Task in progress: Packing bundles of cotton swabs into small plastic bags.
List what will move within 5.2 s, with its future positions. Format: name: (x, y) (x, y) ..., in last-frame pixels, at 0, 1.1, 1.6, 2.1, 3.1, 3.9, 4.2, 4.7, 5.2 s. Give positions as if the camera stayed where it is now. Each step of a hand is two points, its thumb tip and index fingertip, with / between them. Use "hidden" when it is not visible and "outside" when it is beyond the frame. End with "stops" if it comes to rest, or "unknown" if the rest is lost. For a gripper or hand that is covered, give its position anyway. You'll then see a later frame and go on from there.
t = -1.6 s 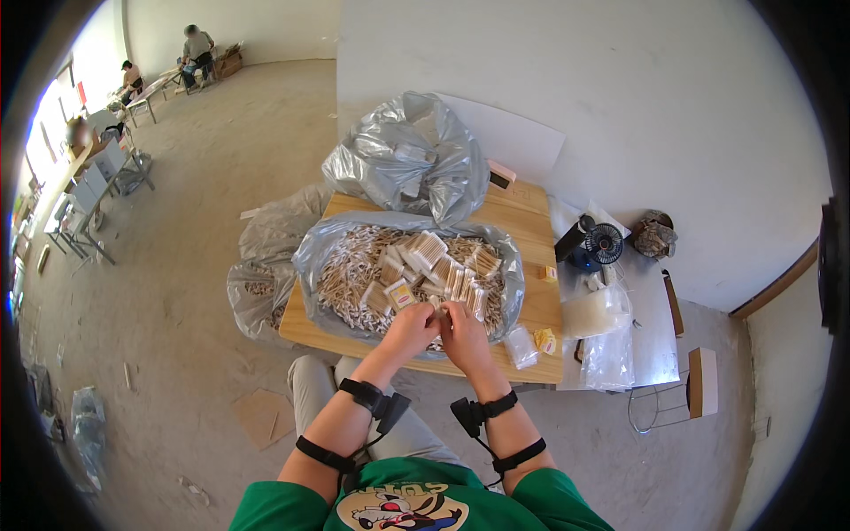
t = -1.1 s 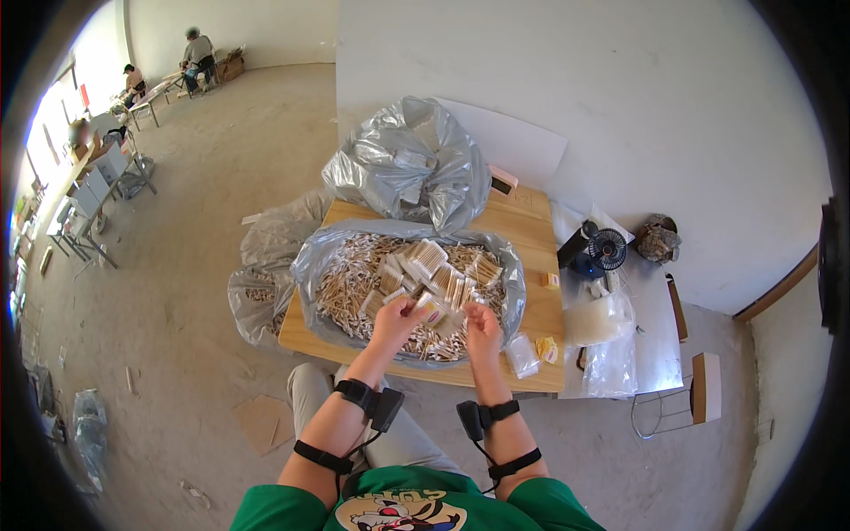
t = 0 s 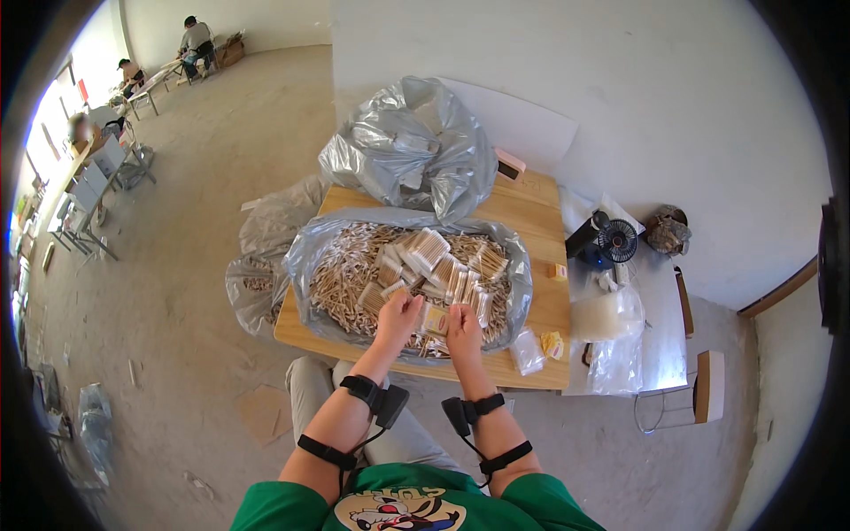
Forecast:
small clear plastic swab bag: (433, 319) (425, 314) (407, 313) (387, 315) (479, 367) hidden hidden hidden hidden
small clear plastic swab bag: (394, 291) (394, 291) (394, 291) (394, 291) (394, 291) (394, 291) (399, 302) (420, 308) (426, 313)
small yellow label card: (436, 320) hidden (460, 328) (553, 349) (564, 346) hidden hidden hidden hidden
small yellow label card: (400, 295) (400, 295) (400, 295) (400, 295) (400, 295) (400, 295) (401, 299) (418, 308) hidden
left hand: (420, 298)/(414, 307) (409, 293)/(401, 297) (386, 294)/(383, 302) (360, 292)/(367, 307) (469, 338)/(466, 351) (387, 307)/(371, 286) (396, 302)/(382, 291) (407, 305)/(401, 297) (428, 318)/(419, 332)
right hand: (457, 306)/(452, 311) (446, 315)/(439, 318) (464, 323)/(464, 322) (548, 344)/(551, 346) (502, 367)/(503, 369) (506, 351)/(518, 331) (511, 347)/(525, 329) (452, 323)/(449, 320) (433, 333)/(436, 328)

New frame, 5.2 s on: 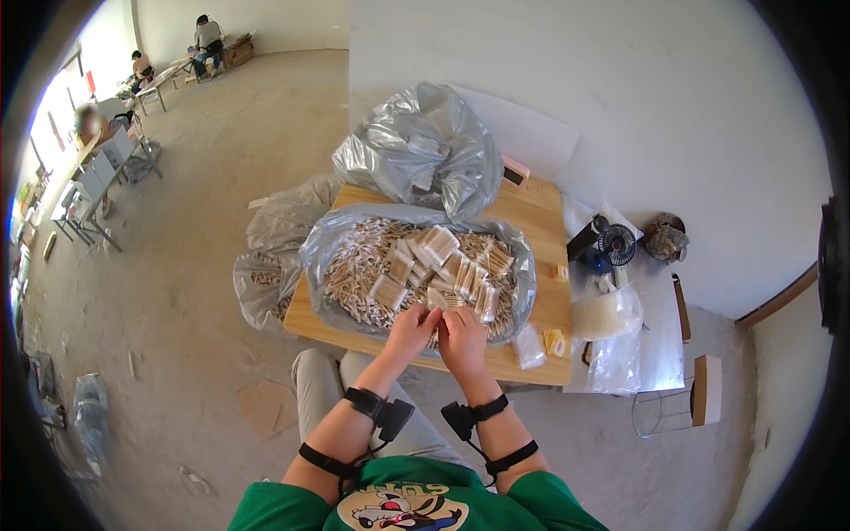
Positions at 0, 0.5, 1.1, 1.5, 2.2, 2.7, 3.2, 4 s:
small clear plastic swab bag: (437, 303) (436, 310) (439, 318) (438, 318) (427, 301) (425, 286) (424, 307) (391, 291)
small yellow label card: hidden hidden hidden hidden hidden (425, 287) (426, 310) (428, 299)
left hand: (438, 309)/(428, 323) (433, 317)/(432, 323) (433, 324)/(425, 325) (430, 325)/(425, 321) (426, 305)/(416, 302) (408, 287)/(401, 291) (413, 299)/(407, 307) (371, 288)/(368, 292)
right hand: (442, 322)/(445, 317) (445, 326)/(444, 319) (454, 322)/(452, 310) (451, 317)/(451, 308) (437, 295)/(438, 293) (449, 292)/(442, 297) (435, 308)/(435, 312) (442, 291)/(446, 303)

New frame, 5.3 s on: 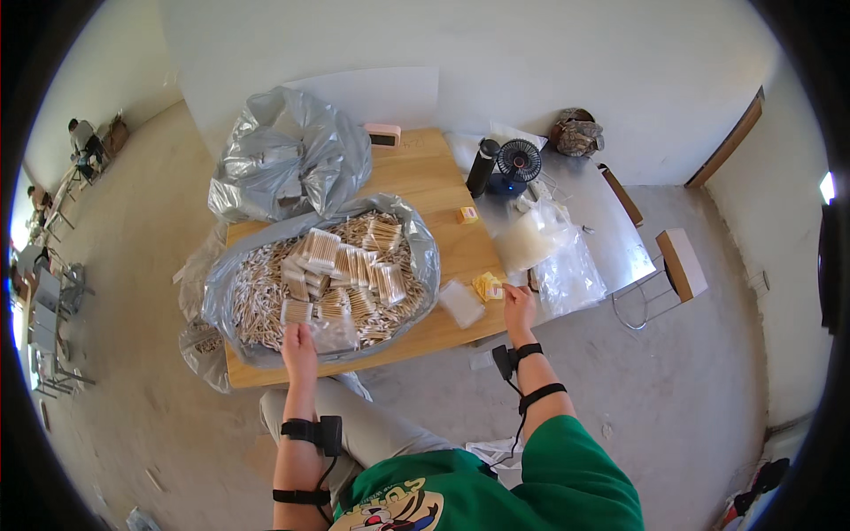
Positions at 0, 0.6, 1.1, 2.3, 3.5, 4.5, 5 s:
small clear plastic swab bag: (332, 333) (418, 339) hidden hidden hidden hidden hidden
small clear plastic swab bag: (296, 313) (296, 313) (294, 313) (324, 311) (335, 330) (338, 317) (334, 315)
left hand: (303, 323)/(307, 332) (403, 319)/(400, 321) (316, 317)/(313, 321) (304, 311)/(323, 304) (339, 325)/(339, 334) stops
right hand: (507, 290)/(506, 284) (452, 323)/(451, 309) (469, 304)/(476, 297) (344, 318)/(346, 300) (342, 335)/(337, 317) (347, 330)/(347, 314) (344, 329)/(347, 313)

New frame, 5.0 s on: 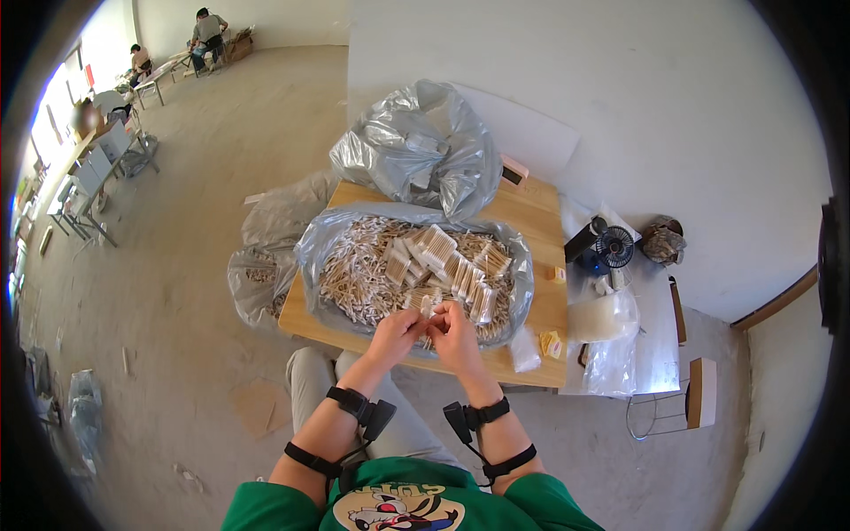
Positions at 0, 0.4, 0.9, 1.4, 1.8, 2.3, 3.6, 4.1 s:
small clear plastic swab bag: (426, 309) (428, 313) (425, 315) (428, 324) (427, 308) (411, 308) (383, 297) (396, 298)
small yellow label card: hidden hidden hidden hidden hidden hidden (386, 298) (406, 297)
left hand: (425, 324)/(418, 326) (425, 326)/(419, 328) (424, 328)/(419, 329) (418, 327)/(410, 327) (409, 307)/(406, 307) (412, 309)/(403, 307) (360, 279)/(356, 289) (376, 273)/(368, 282)
right hand: (430, 326)/(439, 313) (429, 328)/(438, 312) (427, 325)/(437, 310) (435, 318)/(442, 308) (448, 313)/(447, 309) (420, 298)/(420, 296) (429, 280)/(436, 294) (427, 283)/(409, 288)

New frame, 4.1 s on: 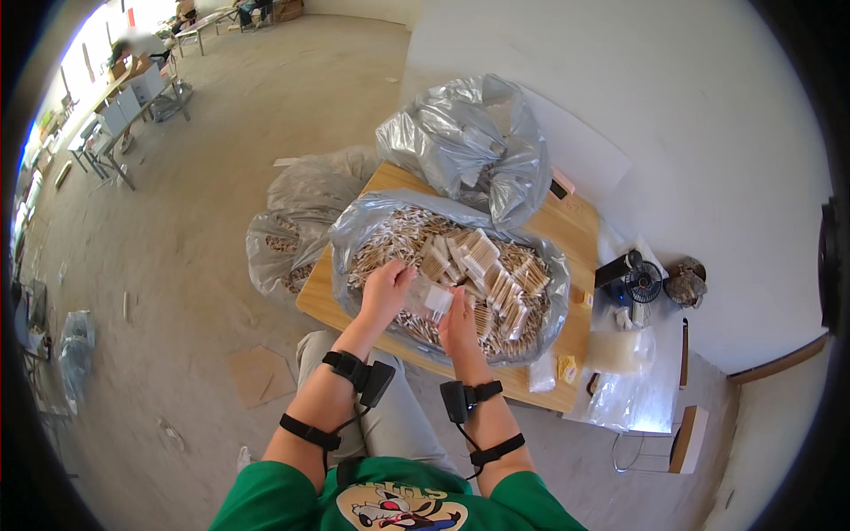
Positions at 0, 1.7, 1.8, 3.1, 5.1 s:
small clear plastic swab bag: (428, 299) (491, 382) (495, 381) hidden hidden
small clear plastic swab bag: (514, 320) (514, 320) (514, 320) (513, 316) (478, 330)
small yellow label card: (438, 300) (577, 372) (577, 372) hidden hidden
left hand: (413, 270)/(401, 277) (496, 356)/(488, 359) (490, 352)/(482, 355) (393, 298)/(400, 273) (470, 335)/(462, 336)
right hand: (461, 288)/(442, 290) (502, 387)/(509, 380) (509, 385)/(517, 379) (504, 331)/(523, 308) (495, 336)/(500, 330)

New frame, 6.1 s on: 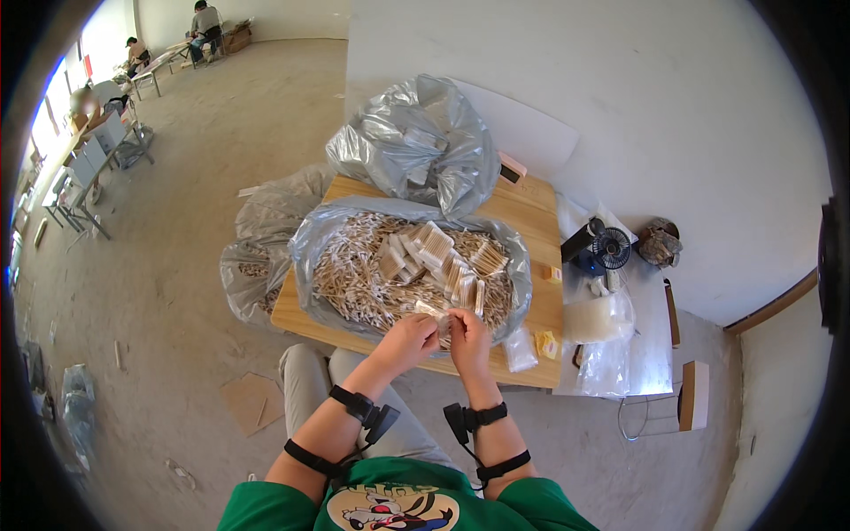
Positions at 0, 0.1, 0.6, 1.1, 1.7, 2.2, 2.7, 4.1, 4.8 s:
small clear plastic swab bag: (434, 319) (439, 315) (424, 306) (422, 304) (424, 308) (421, 292) (417, 305) (356, 304) (438, 335)
small yellow label card: hidden (435, 317) (424, 309) hidden hidden hidden (427, 309) (412, 311) (547, 346)
left hand: (437, 335)/(428, 336) (431, 321)/(422, 322) (408, 292)/(407, 299) (422, 312)/(410, 309) (427, 312)/(417, 310) (405, 296)/(404, 299) (398, 298)/(399, 307) (340, 292)/(336, 304) (422, 321)/(424, 316)
right hand: (457, 321)/(453, 311) (460, 323)/(458, 312) (450, 302)/(440, 296) (442, 300)/(441, 293) (432, 295)/(433, 296) (445, 287)/(445, 284) (447, 294)/(440, 302) (406, 310)/(412, 309) (545, 347)/(554, 349)

